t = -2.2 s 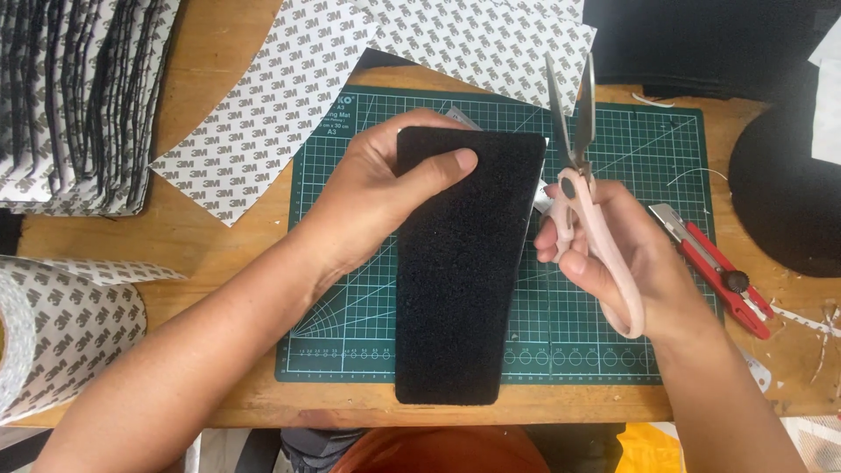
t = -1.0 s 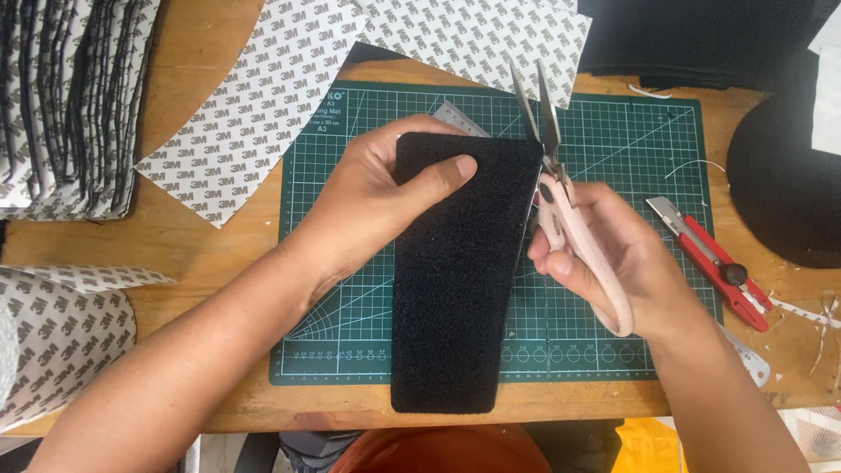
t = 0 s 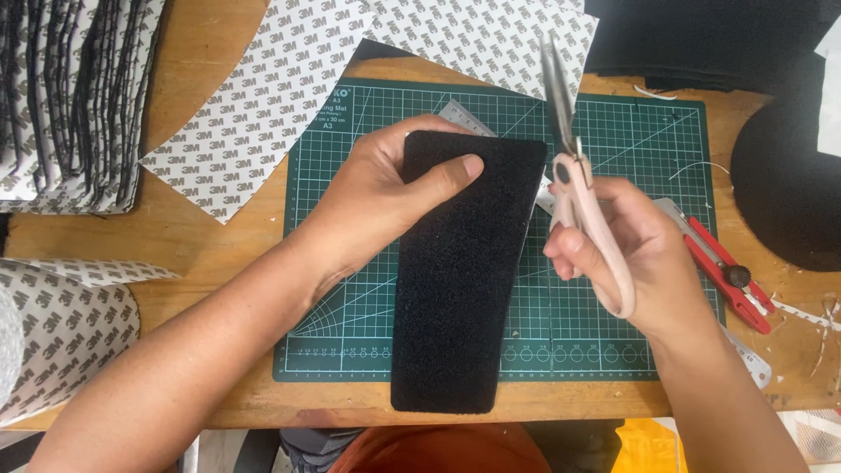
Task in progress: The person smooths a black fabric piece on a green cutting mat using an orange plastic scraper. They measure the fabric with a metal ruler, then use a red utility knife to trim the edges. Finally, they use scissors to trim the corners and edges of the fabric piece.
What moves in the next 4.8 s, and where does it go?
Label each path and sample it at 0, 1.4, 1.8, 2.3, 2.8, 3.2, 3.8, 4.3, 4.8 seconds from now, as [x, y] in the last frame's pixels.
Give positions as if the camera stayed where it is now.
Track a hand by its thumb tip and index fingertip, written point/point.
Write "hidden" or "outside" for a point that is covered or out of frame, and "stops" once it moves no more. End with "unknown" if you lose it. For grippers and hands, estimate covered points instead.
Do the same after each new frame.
black fabric piece with 3M backing: [460, 271] [352, 234] [356, 236] [355, 238] [352, 238] [349, 235] [369, 229] [413, 203] [490, 271]
pink-handled scissors: [574, 181] [556, 237] [544, 242] [538, 244] [536, 243] [605, 192] [667, 183] [663, 177] [657, 174]
left hand: [477, 165]/[477, 158] [475, 203]/[477, 208] [480, 216]/[484, 214] [480, 211]/[483, 212] [479, 212]/[479, 214] [476, 206]/[473, 213] [479, 175]/[489, 156] [470, 106]/[477, 124] [438, 156]/[435, 158]
right hand: [563, 239]/[561, 198] [557, 300]/[545, 244] [549, 310]/[540, 252] [546, 310]/[532, 250] [544, 305]/[531, 252] [588, 249]/[606, 188] [665, 241]/[699, 166] [671, 227]/[694, 170] [520, 293]/[523, 259]

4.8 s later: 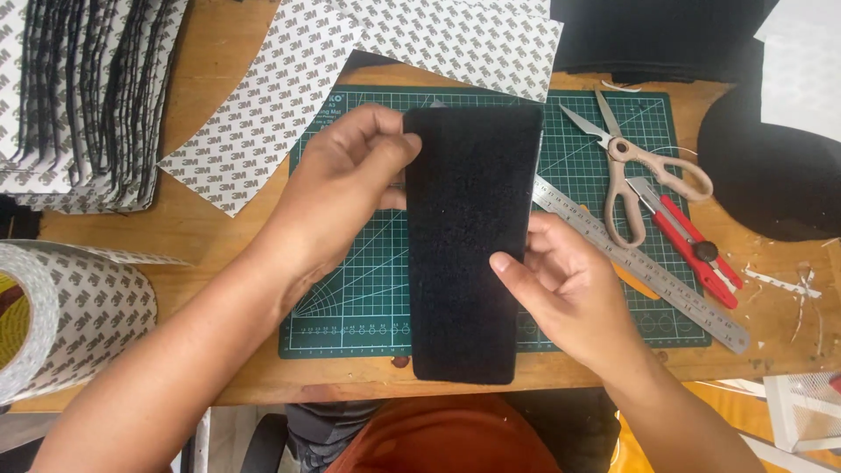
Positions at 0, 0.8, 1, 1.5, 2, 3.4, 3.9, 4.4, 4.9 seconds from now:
black fabric piece with 3M backing: [468, 243] [438, 295] [445, 297] [441, 284] [443, 292] [453, 302] [447, 303] [445, 320] [442, 323]
left hand: [414, 140]/[412, 142] [401, 200]/[398, 201] [410, 204]/[411, 207] [407, 197]/[407, 203] [410, 203]/[412, 209] [423, 217]/[427, 220] [421, 213]/[425, 216] [422, 231]/[437, 200] [430, 226]/[443, 228]
right hand: [498, 265]/[500, 235] [495, 287]/[494, 238] [482, 272]/[492, 203] [467, 269]/[464, 226] [470, 260]/[467, 216] [480, 248]/[493, 189] [480, 251]/[476, 207] [474, 264]/[485, 210] [468, 267]/[462, 223]

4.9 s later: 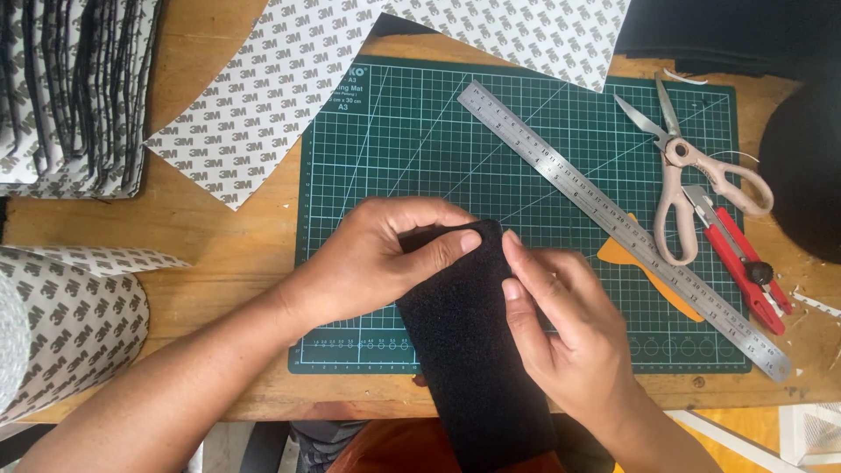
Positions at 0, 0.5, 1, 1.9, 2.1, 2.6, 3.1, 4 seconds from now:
black fabric piece with 3M backing: [482, 355] [477, 331] [476, 315] [468, 273] [480, 249] [531, 229] [525, 233] [539, 284]
left hand: [474, 242]/[486, 242] [464, 223]/[477, 220] [454, 207]/[466, 201] [420, 165]/[428, 156] [406, 161]/[417, 142] [417, 184]/[435, 168] [458, 227]/[468, 199] [454, 229]/[475, 207]
right hand: [511, 289]/[511, 240] [512, 296]/[511, 249] [517, 301]/[516, 259] [549, 324]/[548, 294] [575, 328]/[587, 284] [647, 299]/[663, 301] [638, 297]/[652, 297] [656, 301]/[670, 277]

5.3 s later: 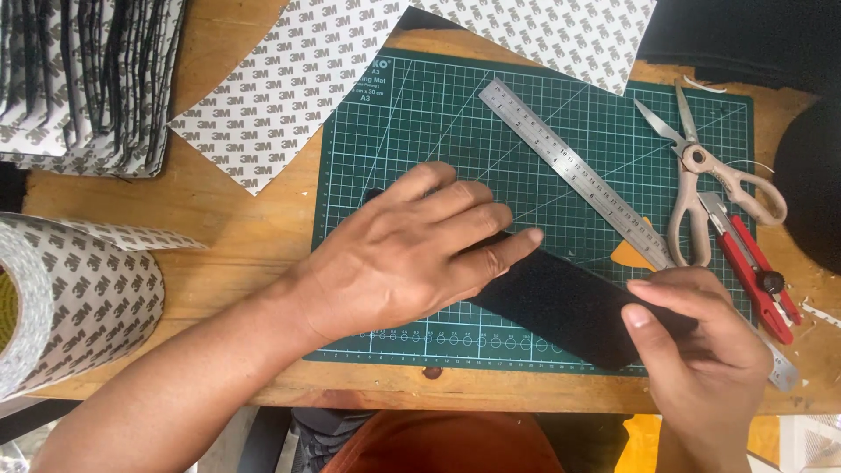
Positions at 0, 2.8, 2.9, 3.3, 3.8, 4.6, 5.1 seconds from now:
black fabric piece with 3M backing: [539, 289] [513, 268] [513, 268] [509, 266] [481, 265] [457, 264] [461, 264]
orange plastic scraper: [633, 255] [633, 255] [633, 255] [700, 292] [707, 280] [711, 279] [725, 300]
right hand: [630, 305]/[639, 286] [681, 339]/[692, 318] [683, 343]/[695, 304] [674, 319]/[693, 309] [710, 309]/[708, 311] [664, 317]/[669, 286] [688, 316]/[701, 282]

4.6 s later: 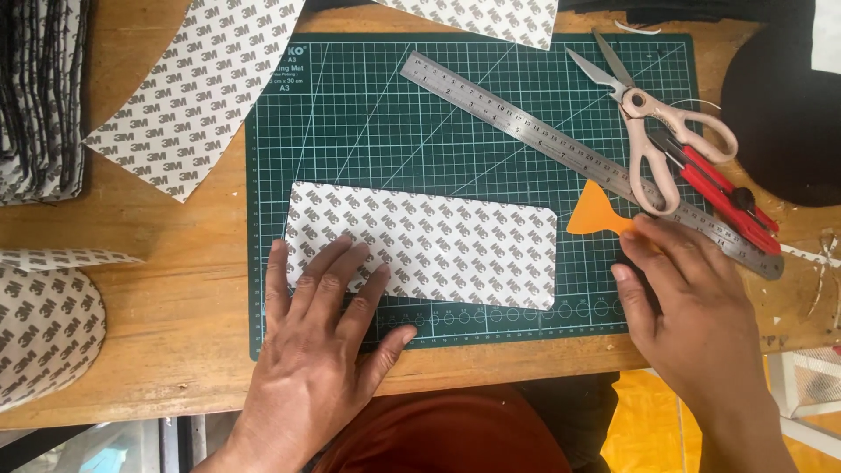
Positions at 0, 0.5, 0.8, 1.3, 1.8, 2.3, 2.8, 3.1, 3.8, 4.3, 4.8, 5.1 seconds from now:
black fabric piece with 3M backing: [420, 246] [425, 246] [424, 245] [426, 247] [421, 242] [432, 238] [440, 241] [445, 238] [449, 241] [447, 245] [442, 253] [444, 261]
orange plastic scraper: [607, 217] [642, 236] [512, 257] [538, 289] [608, 302] [477, 239] [426, 195] [428, 220] [376, 201] [388, 197] [539, 229] [588, 246]
left hand: [413, 332]/[387, 271] [413, 328]/[386, 258] [414, 323]/[403, 256] [416, 318]/[408, 255] [415, 323]/[404, 256] [411, 323]/[390, 260] stops
right hand: [620, 270]/[624, 238] [645, 266]/[656, 230] [536, 299]/[497, 248] [575, 322]/[520, 284] [649, 342]/[598, 290] [496, 281]/[461, 227] [436, 236]/[407, 181] [435, 253]/[412, 209] [384, 236]/[354, 196] [410, 231]/[364, 197] [573, 261]/[522, 223] [609, 280]/[581, 233]

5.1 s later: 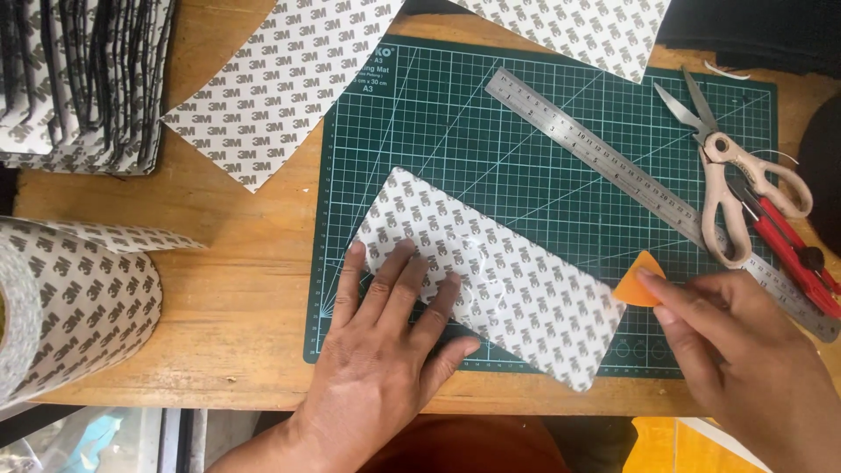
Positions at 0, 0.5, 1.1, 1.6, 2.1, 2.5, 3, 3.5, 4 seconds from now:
black fabric piece with 3M backing: [486, 277] [479, 306] [480, 311] [470, 286] [469, 286] [468, 288] [471, 259] stops
orange plastic scraper: [649, 285] [523, 285] [466, 165] [476, 242] [416, 169] [429, 191] [447, 152] [452, 221] [421, 147]
left hand: [483, 346]/[457, 280] [488, 350]/[460, 298] [484, 346]/[463, 295] [492, 351]/[467, 318] [485, 350]/[467, 311] [483, 349]/[467, 319] [492, 352]/[464, 274] [496, 405]/[489, 357] [493, 402]/[487, 355]
right hand: [670, 323]/[646, 272] [531, 328]/[512, 273] [464, 195]/[459, 154] [487, 279]/[468, 234] [417, 203]/[409, 158] [433, 224]/[423, 179] [447, 175]/[439, 138] [459, 255]/[449, 209] [423, 175]/[417, 135]

